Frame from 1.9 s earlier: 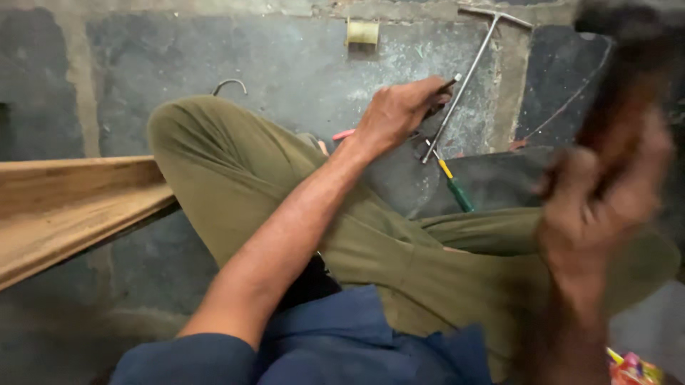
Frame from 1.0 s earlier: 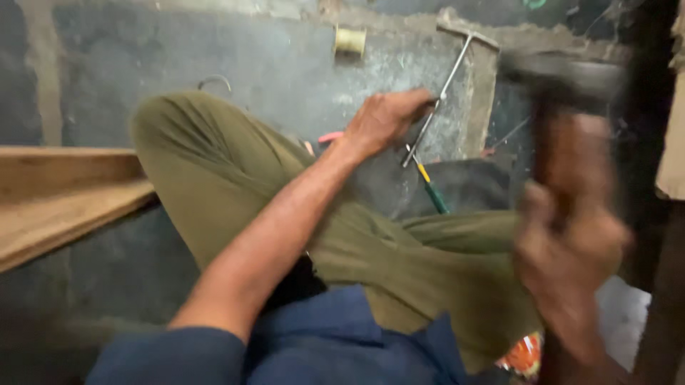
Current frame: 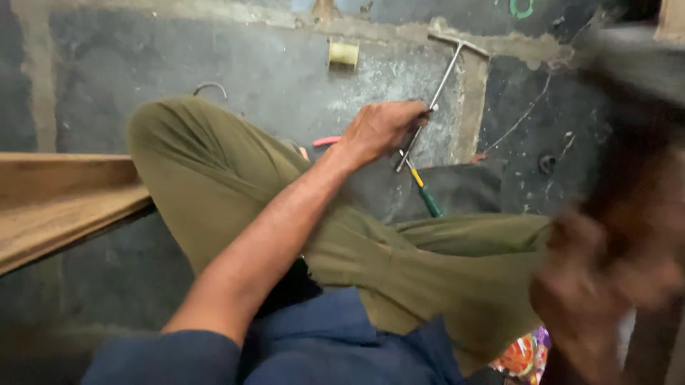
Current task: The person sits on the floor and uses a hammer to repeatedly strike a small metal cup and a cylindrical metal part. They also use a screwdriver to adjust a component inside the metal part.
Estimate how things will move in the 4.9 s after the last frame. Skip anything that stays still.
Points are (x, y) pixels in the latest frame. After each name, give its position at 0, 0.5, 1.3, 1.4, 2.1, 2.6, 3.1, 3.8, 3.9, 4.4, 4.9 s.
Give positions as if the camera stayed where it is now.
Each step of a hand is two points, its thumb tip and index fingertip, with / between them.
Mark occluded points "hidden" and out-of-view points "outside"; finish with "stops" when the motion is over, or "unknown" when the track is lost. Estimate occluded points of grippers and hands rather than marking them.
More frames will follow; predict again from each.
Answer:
ball-peen hammer with wooden handle: (634, 160) (652, 248) (608, 151) (656, 247) (465, 140) (465, 108) (452, 132) stops
black cylindrical metal part: (407, 132) (413, 131) (414, 132) (415, 132) (416, 129) (403, 120) (399, 125) (366, 83) (368, 89) (391, 111) (385, 107)
thin steel punch: (425, 112) (427, 113) (432, 113) (432, 113) (425, 112) (414, 80) (413, 97) (412, 126) (402, 130) (389, 140) (397, 136)
left hand: (420, 122)/(421, 113) (418, 125)/(423, 117) (417, 126)/(424, 119) (418, 126)/(422, 120) (420, 124)/(420, 119) (398, 142)/(403, 95) (394, 147)/(392, 106) (380, 105)/(362, 72) (384, 112)/(369, 77) (398, 117)/(388, 96) (393, 128)/(385, 89)
right hand: (525, 204)/(578, 161) (509, 186)/(545, 151) (524, 193)/(557, 153) (530, 199)/(552, 164) (478, 170)/(503, 128) (460, 129)/(479, 106) (422, 142)/(441, 103) (425, 155)/(428, 133) (413, 154)/(418, 140) (389, 144)/(390, 143) (401, 145)/(405, 144)

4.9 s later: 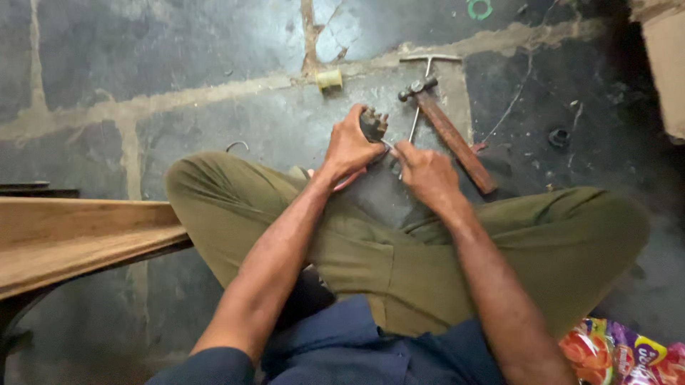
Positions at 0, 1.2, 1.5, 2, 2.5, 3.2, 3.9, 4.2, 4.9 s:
black cylindrical metal part: (371, 125) (369, 117) (362, 120) (366, 120) (379, 145) (384, 146) (387, 143) (353, 122) (358, 121)
thin steel punch: (391, 148) (389, 136) (386, 140) (401, 141) hidden hidden hidden (409, 138) (409, 138)
left hand: (383, 141)/(368, 111) (379, 130)/(365, 102) (376, 134)/(362, 105) (373, 135)/(359, 105) (370, 109)/(395, 133) (392, 123)/(402, 138) (379, 110)/(400, 129) (336, 92)/(360, 104) (331, 94)/(362, 104)
right hand: (395, 154)/(401, 153) (392, 147)/(396, 144) (393, 153)/(396, 150) (409, 153)/(414, 151) (406, 145)/(412, 126) (402, 144)/(409, 134) (415, 131)/(424, 123) (428, 137)/(433, 128) (420, 192)/(438, 175)

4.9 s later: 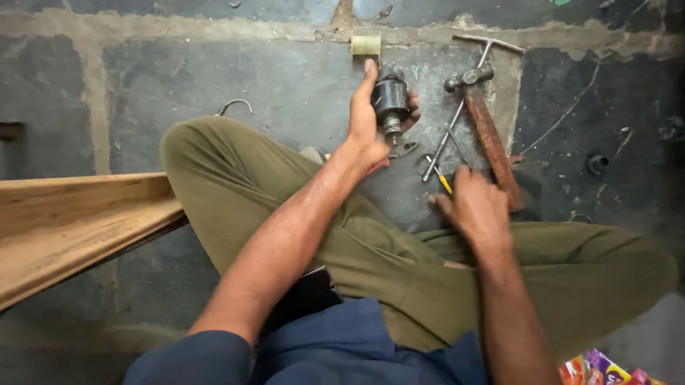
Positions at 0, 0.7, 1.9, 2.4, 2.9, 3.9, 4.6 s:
black cylindrical metal part: (391, 102) (407, 111) (433, 147) (444, 149) (451, 162) (349, 89) (416, 127)
green and yellow screwdriver: (447, 188) (426, 152) (487, 148) (522, 150) (574, 146) outside (562, 148)
dark curved metal band: hidden hidden hidden (465, 144) (505, 143) hidden (523, 92)
left hand: (366, 63)/(399, 80) (396, 69)/(422, 95) (429, 106)/(453, 129) (458, 145)/(459, 138) (456, 165)/(469, 163) (330, 69)/(379, 74) (433, 152)/(423, 124)
right hand: (439, 192)/(463, 178) (428, 156)/(439, 139) (466, 140)/(477, 130) (487, 135)/(491, 140) (539, 132)/(532, 137) (678, 164)/(657, 166) (521, 134)/(518, 143)

